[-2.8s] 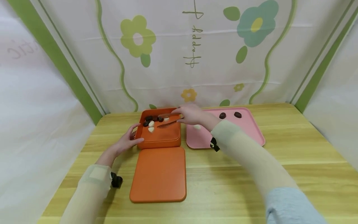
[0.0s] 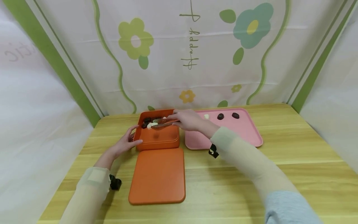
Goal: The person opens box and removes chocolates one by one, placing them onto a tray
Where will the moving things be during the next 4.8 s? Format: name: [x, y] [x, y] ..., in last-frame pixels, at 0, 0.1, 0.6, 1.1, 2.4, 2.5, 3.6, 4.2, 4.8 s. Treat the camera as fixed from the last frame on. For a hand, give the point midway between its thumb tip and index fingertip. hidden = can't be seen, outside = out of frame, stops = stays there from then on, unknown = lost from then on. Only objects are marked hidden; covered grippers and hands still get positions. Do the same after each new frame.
metal tongs: [166, 122] [168, 121] [179, 117] [199, 117] [223, 125] [223, 125] [216, 121] [205, 118] [187, 114]
white heart-shaped chocolate: [154, 124] [156, 123] [166, 119] [184, 117] [209, 125] stops
right hand: [169, 123] [171, 122] [184, 119] [203, 119] [227, 127] [227, 126] [220, 123] [208, 119] [191, 115]

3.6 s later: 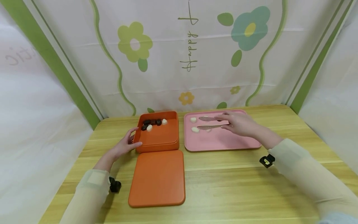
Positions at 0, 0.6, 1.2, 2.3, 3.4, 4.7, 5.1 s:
metal tongs: [215, 123] [204, 119] [186, 115] [171, 118] [170, 121] [168, 123] [170, 121]
right hand: [219, 124] [207, 120] [190, 116] [173, 118] [174, 119] [171, 122] [173, 122]

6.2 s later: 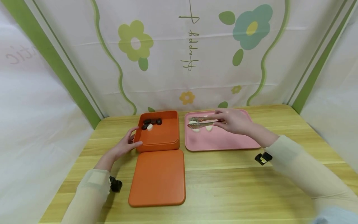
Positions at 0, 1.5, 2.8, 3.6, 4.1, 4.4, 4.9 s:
metal tongs: [205, 121] [235, 125] [233, 123] [216, 124] [202, 122] [195, 120] [182, 120]
white shell-shaped chocolate: [193, 123] [223, 125] stops
right hand: [211, 123] [241, 127] [239, 124] [221, 125] [207, 122] [198, 121] [185, 120]

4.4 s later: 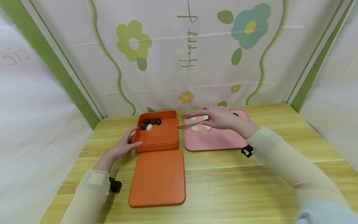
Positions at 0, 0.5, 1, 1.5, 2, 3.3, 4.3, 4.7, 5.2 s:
metal tongs: [195, 120] [181, 119] [166, 124] [160, 124] [159, 125] [154, 130] [160, 125] [166, 122] [184, 119]
white oval chocolate: [149, 127] [149, 127] [149, 127] [149, 127] [149, 127] [145, 133] [150, 127] [155, 125] [171, 122]
right hand: [197, 120] [184, 120] [169, 123] [162, 124] [161, 124] [157, 129] [163, 124] [171, 121] [189, 120]

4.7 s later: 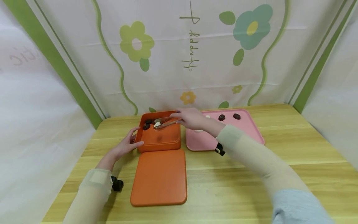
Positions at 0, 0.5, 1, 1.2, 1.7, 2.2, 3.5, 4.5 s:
metal tongs: [168, 122] [186, 119] [208, 120] [218, 121] [237, 120] [250, 126] [255, 125] [233, 119]
white oval chocolate: [157, 125] [173, 121] [195, 122] [204, 122] [221, 120] [234, 125] [241, 125] [240, 125]
right hand: [172, 121] [190, 119] [215, 120] [225, 121] [243, 122] [257, 128] [261, 127] [239, 120]

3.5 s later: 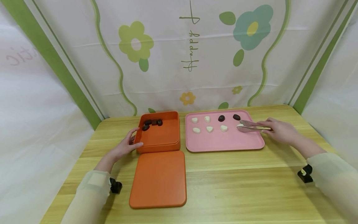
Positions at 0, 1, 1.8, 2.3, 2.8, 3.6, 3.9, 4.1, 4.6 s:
metal tongs: [255, 126] [233, 120] [203, 115] [189, 110] [174, 115] [167, 121] [167, 121] [167, 120] [166, 123]
right hand: [261, 128] [239, 121] [208, 116] [190, 111] [177, 114] [171, 120] stops

